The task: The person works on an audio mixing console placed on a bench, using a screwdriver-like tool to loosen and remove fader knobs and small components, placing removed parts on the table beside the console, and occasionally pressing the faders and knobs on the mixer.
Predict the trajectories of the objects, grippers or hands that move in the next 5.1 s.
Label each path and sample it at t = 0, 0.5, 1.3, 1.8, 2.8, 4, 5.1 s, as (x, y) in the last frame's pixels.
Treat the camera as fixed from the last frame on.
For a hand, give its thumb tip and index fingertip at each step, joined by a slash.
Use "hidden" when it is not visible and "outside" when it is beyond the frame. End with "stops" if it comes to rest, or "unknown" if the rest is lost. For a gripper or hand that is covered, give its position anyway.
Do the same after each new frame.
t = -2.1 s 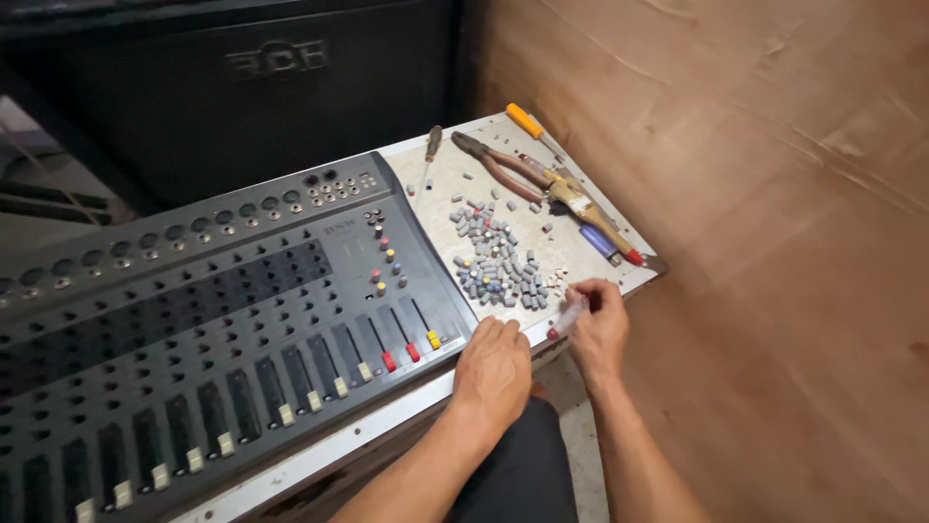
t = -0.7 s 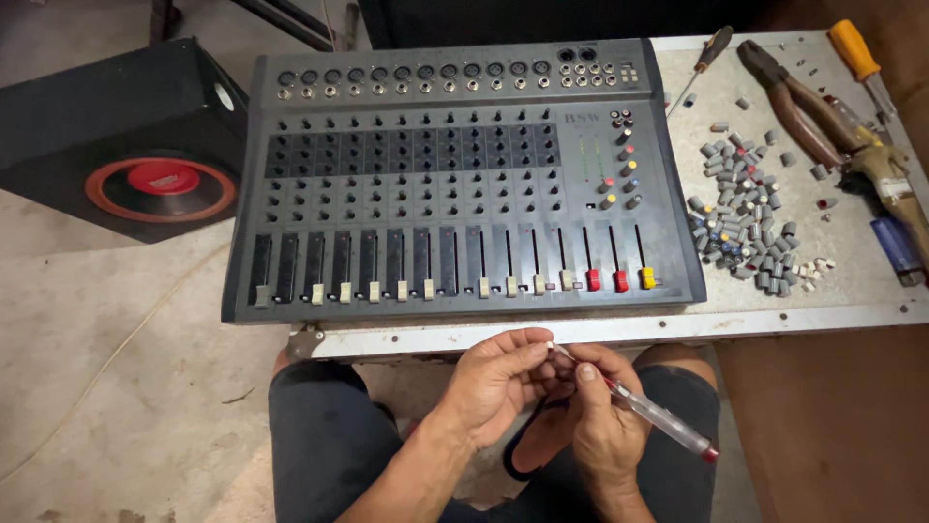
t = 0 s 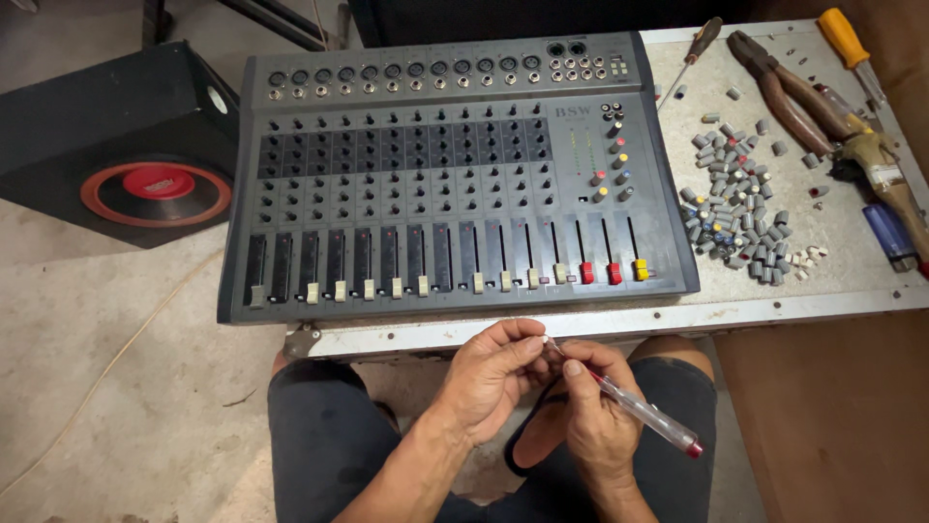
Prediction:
clear tester screwdriver with red cap: (627, 401) (628, 401) (631, 399) (626, 398) (630, 392) (627, 391) (687, 398)
small white plastic cap: (544, 338) (546, 339) (548, 339) (545, 340) (548, 341) (541, 343) (517, 320)
left hand: (533, 341)/(538, 334) (533, 342)/(544, 330) (535, 343)/(541, 333) (536, 341)/(542, 330) (542, 345)/(548, 336) (536, 346)/(546, 341) (512, 324)/(522, 324)
right hand: (573, 362)/(569, 351) (572, 364)/(568, 353) (578, 362)/(576, 349) (571, 361)/(567, 351) (572, 361)/(576, 352) (570, 362)/(568, 353) (616, 369)/(611, 370)

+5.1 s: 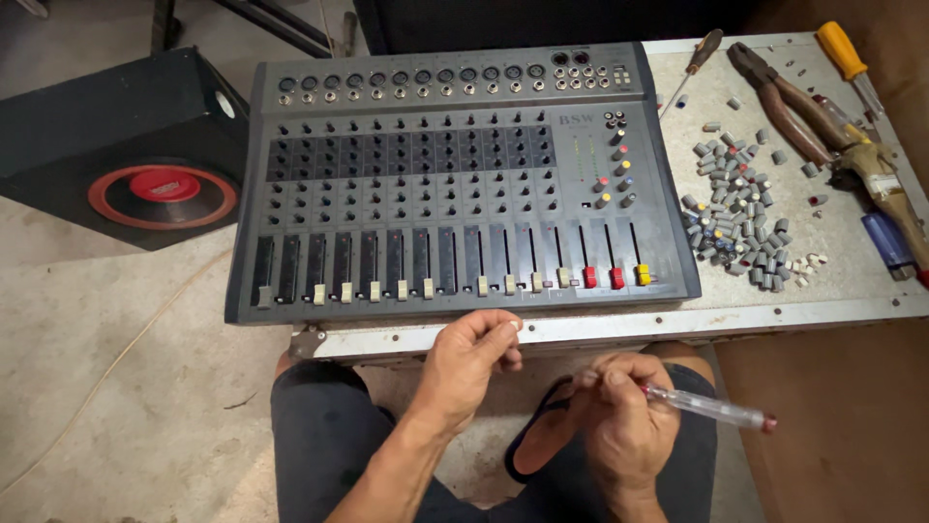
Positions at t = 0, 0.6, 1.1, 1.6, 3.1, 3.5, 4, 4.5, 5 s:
clear tester screwdriver with red cap: (685, 402) (630, 438) (619, 440) (617, 431) (632, 436) (627, 441) (623, 440) (626, 436) (639, 422)
small white plastic cap: (518, 324) (542, 346) (545, 348) (547, 346) (534, 341) (544, 350) (545, 350) (551, 350) (550, 356)
left hand: (513, 329)/(523, 328) (529, 346)/(546, 350) (533, 348)/(550, 350) (534, 346)/(551, 347) (517, 333)/(536, 346) (528, 340)/(547, 350) (526, 341)/(548, 350) (534, 346)/(554, 352) (535, 351)/(549, 362)
right hand: (616, 373)/(611, 375) (571, 391)/(579, 373) (563, 387)/(569, 371) (562, 382)/(565, 368) (578, 393)/(585, 374) (572, 392)/(580, 374) (565, 387)/(575, 372) (574, 385)/(578, 367) (580, 379)/(579, 369)

